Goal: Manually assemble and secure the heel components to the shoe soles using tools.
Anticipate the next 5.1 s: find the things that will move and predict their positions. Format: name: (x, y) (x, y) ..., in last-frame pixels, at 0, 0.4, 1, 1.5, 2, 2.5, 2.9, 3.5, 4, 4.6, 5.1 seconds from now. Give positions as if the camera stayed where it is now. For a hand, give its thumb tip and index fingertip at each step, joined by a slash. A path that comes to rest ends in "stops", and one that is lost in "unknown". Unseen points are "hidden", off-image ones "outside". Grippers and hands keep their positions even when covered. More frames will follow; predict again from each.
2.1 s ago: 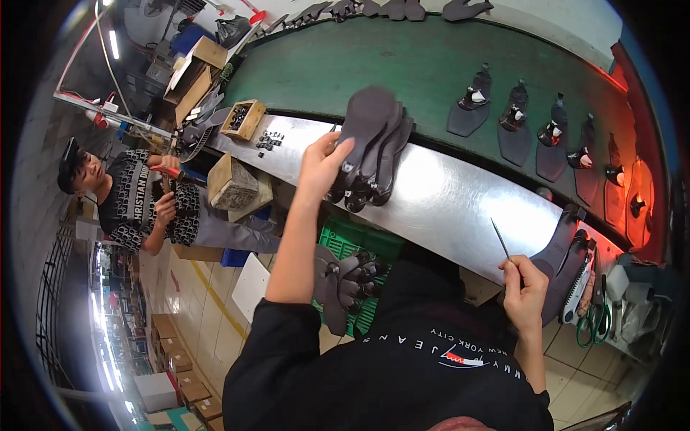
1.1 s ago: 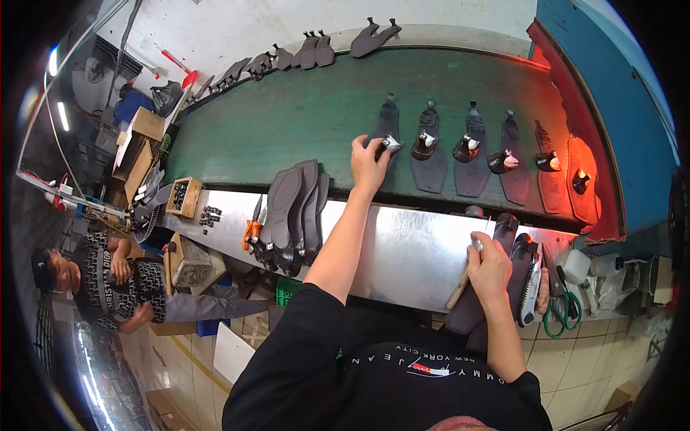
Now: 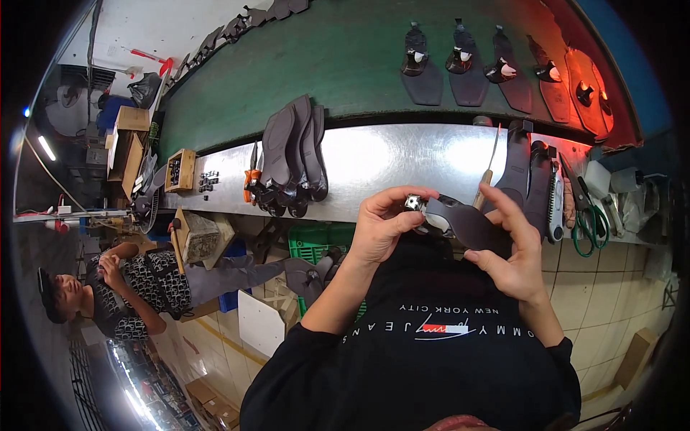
dark shoe sole: (472, 226) (468, 229) (469, 228) (464, 231) (456, 236) (452, 224) (452, 226) (454, 225) (443, 235) (440, 242) (422, 229)
glossy black heel: (427, 213) (426, 215) (427, 215) (431, 219) (434, 232) (433, 221) (429, 221) (427, 217) (419, 233) (419, 243) (393, 222)
left hand: (419, 217)/(423, 192) (419, 223)/(422, 197) (422, 226)/(427, 199) (423, 232)/(435, 204) (414, 239)/(439, 216) (415, 225)/(435, 197) (421, 231)/(435, 199) (422, 224)/(436, 195) (413, 216)/(422, 187) (429, 235)/(434, 233) (413, 224)/(410, 220)
right hand: (472, 256)/(477, 213) (470, 250)/(472, 213) (471, 248)/(471, 213) (468, 249)/(467, 215) (460, 252)/(459, 220) (457, 240)/(453, 227) (455, 243)/(448, 233) (444, 254)/(448, 238) (450, 249)/(453, 234) (448, 245)/(459, 242) (444, 230)/(448, 217)

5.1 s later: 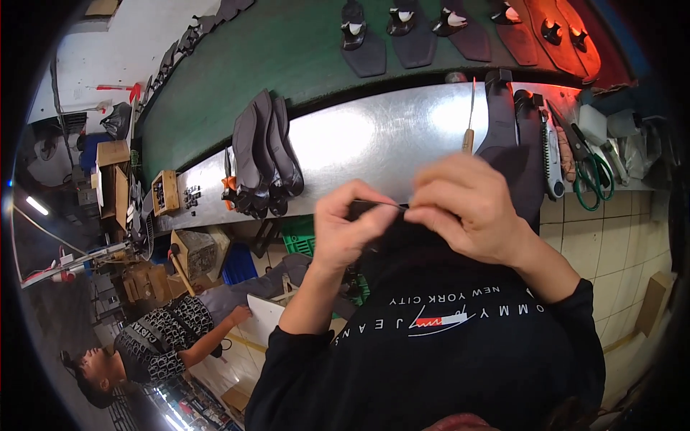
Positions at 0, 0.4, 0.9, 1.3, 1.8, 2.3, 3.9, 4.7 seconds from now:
wooden-handled awl: (469, 130) (467, 139) (413, 208) (419, 181) (415, 205) (415, 202) (441, 165) (436, 165)
dark shoe sole: (397, 215) (366, 135) (397, 111) (404, 123) (440, 132) (442, 153) (209, 140) (231, 168)
glossy black heel: (367, 211) (348, 198) (378, 198) (387, 200) (382, 195) (371, 201) (219, 173) (228, 209)
left hand: (390, 208)/(386, 205) (335, 182)/(337, 170) (363, 166)/(378, 168) (369, 167)/(383, 171) (332, 166)/(376, 177) (299, 184)/(370, 182) (206, 155)/(219, 159) (267, 288)/(258, 282)
right hand: (423, 211)/(425, 195) (456, 130)/(460, 102) (412, 209)/(400, 165) (418, 187)/(406, 165) (407, 206)/(397, 184) (413, 205)/(407, 198) (438, 171)/(439, 182) (441, 167)/(429, 162)

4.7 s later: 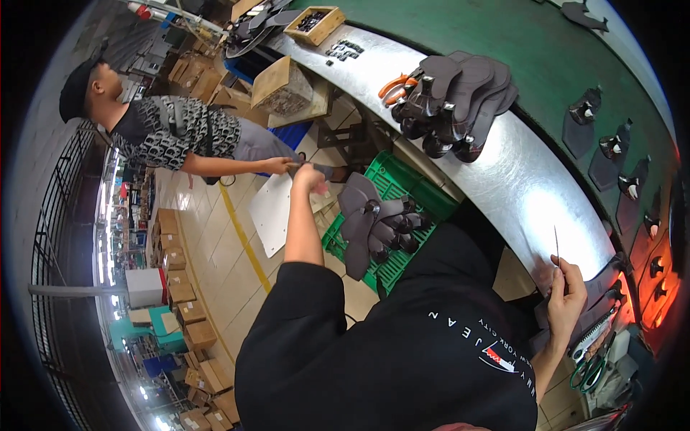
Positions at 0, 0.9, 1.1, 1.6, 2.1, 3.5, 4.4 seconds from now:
wooden-handled awl: (558, 264) (578, 262) (575, 270) (582, 276) stops
dark shoe sole: (580, 126) (580, 122) (587, 118) (602, 189) (618, 325) (553, 289) (546, 293)
glossy black heel: (582, 112) (579, 114) (585, 124) (604, 161) (545, 222) (538, 253) (537, 270)
left hand: (321, 177)/(316, 164) (586, 123)/(576, 108) (589, 134)/(584, 120) (605, 180)/(604, 158) (549, 227)/(561, 213) (539, 256)/(555, 238) (524, 266)/(550, 260)
right hand: (561, 270)/(558, 258) (585, 253)/(588, 248) (589, 252)/(589, 248) (615, 278)/(613, 264) (637, 337)/(642, 300) (548, 305)/(571, 283) (547, 308)/(569, 289)

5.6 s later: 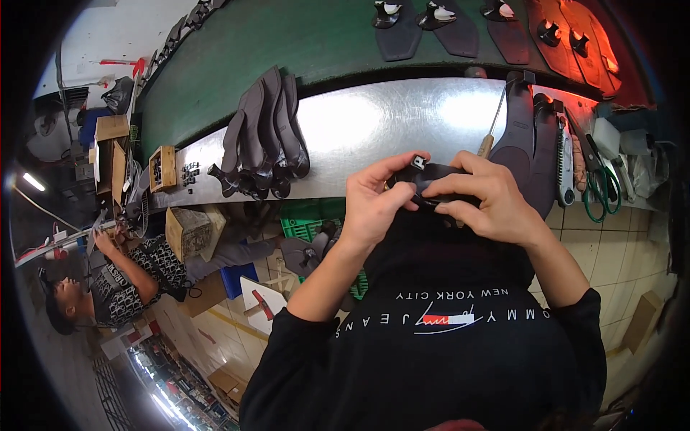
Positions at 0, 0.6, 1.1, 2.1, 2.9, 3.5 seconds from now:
wooden-handled awl: (489, 136) (489, 136) (489, 136) (489, 136) (485, 144) (430, 191)
dark shoe sole: (444, 181) (445, 181) (446, 195) (431, 205) (391, 122) (411, 93)
glossy black heel: (415, 176) (416, 168) (410, 192) (398, 191) (363, 182) (376, 182)
left hand: (409, 185)/(418, 153) (415, 175)/(420, 145) (404, 175)/(414, 145) (426, 192)/(419, 190) (350, 161)/(359, 158) (360, 139)/(376, 141)
right hand: (449, 208)/(441, 194) (441, 204)/(446, 189) (452, 202)/(455, 184) (441, 201)/(448, 195) (486, 121)/(484, 93) (432, 190)/(414, 142)

